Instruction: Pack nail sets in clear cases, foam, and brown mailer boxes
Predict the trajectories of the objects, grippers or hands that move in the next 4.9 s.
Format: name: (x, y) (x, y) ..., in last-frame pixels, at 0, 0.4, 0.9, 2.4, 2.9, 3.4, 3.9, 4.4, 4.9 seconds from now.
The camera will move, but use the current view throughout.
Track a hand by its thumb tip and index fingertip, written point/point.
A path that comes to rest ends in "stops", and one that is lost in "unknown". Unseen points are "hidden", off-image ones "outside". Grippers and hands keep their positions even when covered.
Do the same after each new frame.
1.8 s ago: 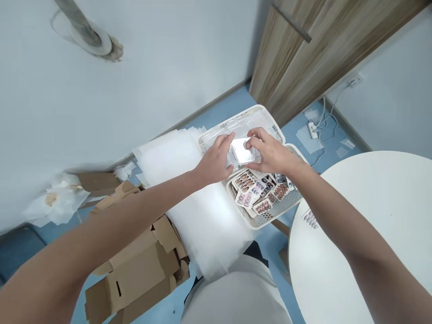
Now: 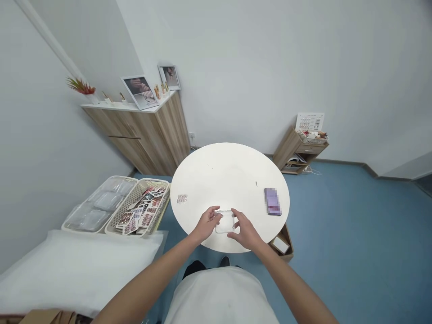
clear hinged plastic case: (225, 221) (225, 213) (222, 211) (232, 202) (231, 205) (232, 209) (232, 209) (231, 205) (231, 205)
left hand: (221, 215)/(221, 208) (222, 223)/(219, 202) (216, 222)/(220, 203) (230, 213)/(228, 197) (229, 216)/(228, 201) (228, 221)/(227, 206) stops
right hand: (230, 236)/(231, 210) (228, 227)/(233, 205) (224, 226)/(231, 205) (234, 214)/(237, 200) (234, 216)/(236, 203) (237, 205)/(235, 206) (236, 209)/(239, 202) (233, 214)/(239, 203) (232, 221)/(237, 209)

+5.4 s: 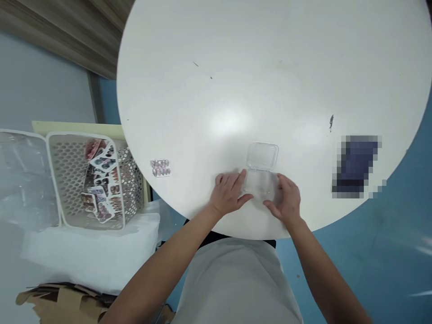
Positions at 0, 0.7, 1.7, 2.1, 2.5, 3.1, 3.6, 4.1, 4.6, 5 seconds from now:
clear hinged plastic case: (260, 176) (260, 176) (260, 176) (260, 176) (260, 176) (262, 177) (268, 235) (265, 309) outside outside
card of pink press-on nails: (161, 167) (161, 169) (178, 175) (250, 193) (259, 182) (259, 183) (263, 234) (260, 298) outside (260, 317)
left hand: (253, 197)/(247, 171) (165, 182)/(152, 161) (177, 186)/(167, 161) (238, 200)/(248, 179) (249, 191)/(259, 169) (251, 191)/(247, 174) (253, 241)/(249, 215) outside/(245, 280) outside/(235, 283) outside/(240, 280)
right hand: (265, 203)/(282, 178) (171, 182)/(171, 162) (187, 186)/(186, 162) (256, 205)/(263, 183) (266, 193)/(268, 172) (269, 195)/(271, 174) (281, 254)/(285, 225) (297, 318)/(282, 263) outside/(287, 321) outside/(299, 304)

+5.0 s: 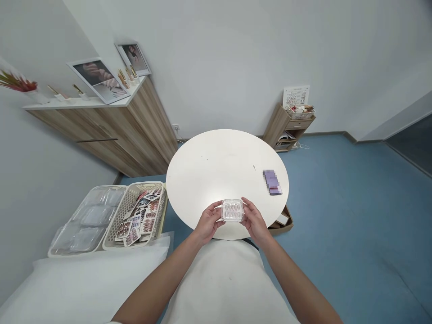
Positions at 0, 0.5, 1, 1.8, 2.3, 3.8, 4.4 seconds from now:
clear hinged plastic case: (232, 211) (245, 204) (252, 203) (247, 199) (211, 199) (178, 191) (178, 190)
card of pink press-on nails: (232, 212) (245, 205) (252, 204) (247, 200) (211, 200) (178, 191) (178, 190)
left hand: (223, 210)/(224, 203) (236, 204)/(233, 198) (249, 207)/(244, 201) (244, 209)/(238, 195) (207, 208)/(203, 196) (179, 201)/(172, 194) (182, 213)/(175, 206)
right hand: (246, 208)/(242, 199) (257, 208)/(253, 198) (262, 206)/(257, 195) (256, 202)/(251, 190) (218, 208)/(219, 191) (181, 198)/(189, 187) (208, 210)/(207, 199)

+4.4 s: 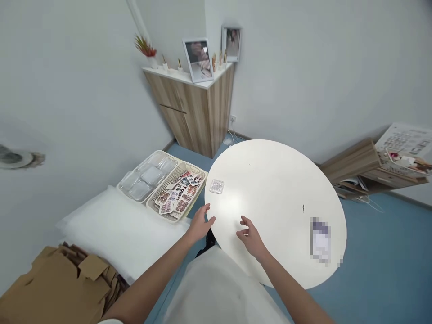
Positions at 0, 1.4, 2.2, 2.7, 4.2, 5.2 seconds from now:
white foam sheet: (121, 234) (121, 234) (121, 234) (122, 235) (126, 267) (254, 247)
left hand: (214, 218)/(210, 205) outside/(121, 307) (136, 233)/(139, 234) (131, 232)/(140, 231) (115, 281)/(132, 260) (241, 247)/(233, 250)
right hand: (240, 232)/(241, 218) (177, 280)/(167, 270) (147, 236)/(140, 225) (146, 248)/(133, 239) (124, 276)/(130, 259) (268, 257)/(265, 246)

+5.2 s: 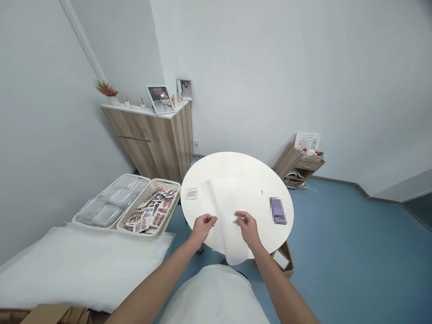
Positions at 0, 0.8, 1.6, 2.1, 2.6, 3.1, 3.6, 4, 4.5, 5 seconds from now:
clear hinged plastic case: (192, 193) (192, 193) (192, 193) (192, 193) (192, 193) (197, 200) (234, 214) (237, 231) stops
card of pink press-on nails: (192, 193) (192, 193) (192, 193) (192, 193) (192, 193) (197, 200) (234, 215) (237, 233) stops
white foam sheet: (227, 216) (238, 220) (237, 215) stops
left hand: (218, 217)/(213, 225) (226, 213)/(224, 214) (226, 229)/(229, 218) (217, 229)/(216, 218) (189, 201)/(184, 197) (193, 205)/(192, 201) (229, 219)/(228, 213) (236, 238)/(236, 231) (231, 244)/(234, 230) (225, 245)/(230, 234)
right hand: (239, 218)/(235, 214) (251, 229)/(253, 215) (244, 230)/(245, 218) (239, 231)/(235, 221) (197, 207)/(200, 199) (196, 207)/(200, 201) (240, 221)/(237, 218) (248, 239)/(243, 234) (247, 241)/(251, 228) (238, 247)/(236, 231)

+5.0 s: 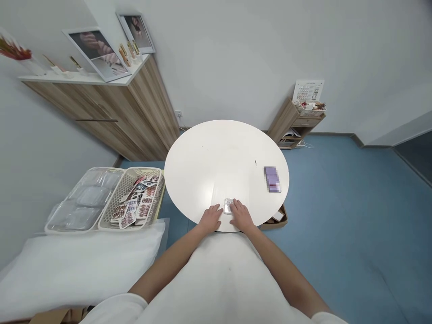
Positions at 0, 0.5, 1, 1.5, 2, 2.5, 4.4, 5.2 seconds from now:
left hand: (219, 223)/(224, 212) (223, 222)/(225, 205) (220, 214)/(227, 210) (223, 209)/(227, 205) (223, 196)/(225, 197) (228, 209)/(231, 196) (211, 204)/(209, 209) (225, 212)/(229, 203)
right hand: (233, 222)/(230, 208) (234, 215)/(230, 209) (231, 222)/(230, 207) (239, 211)/(235, 207) (237, 197)/(234, 196) (234, 197)/(233, 197) (237, 203)/(237, 205) (237, 206)/(246, 197)

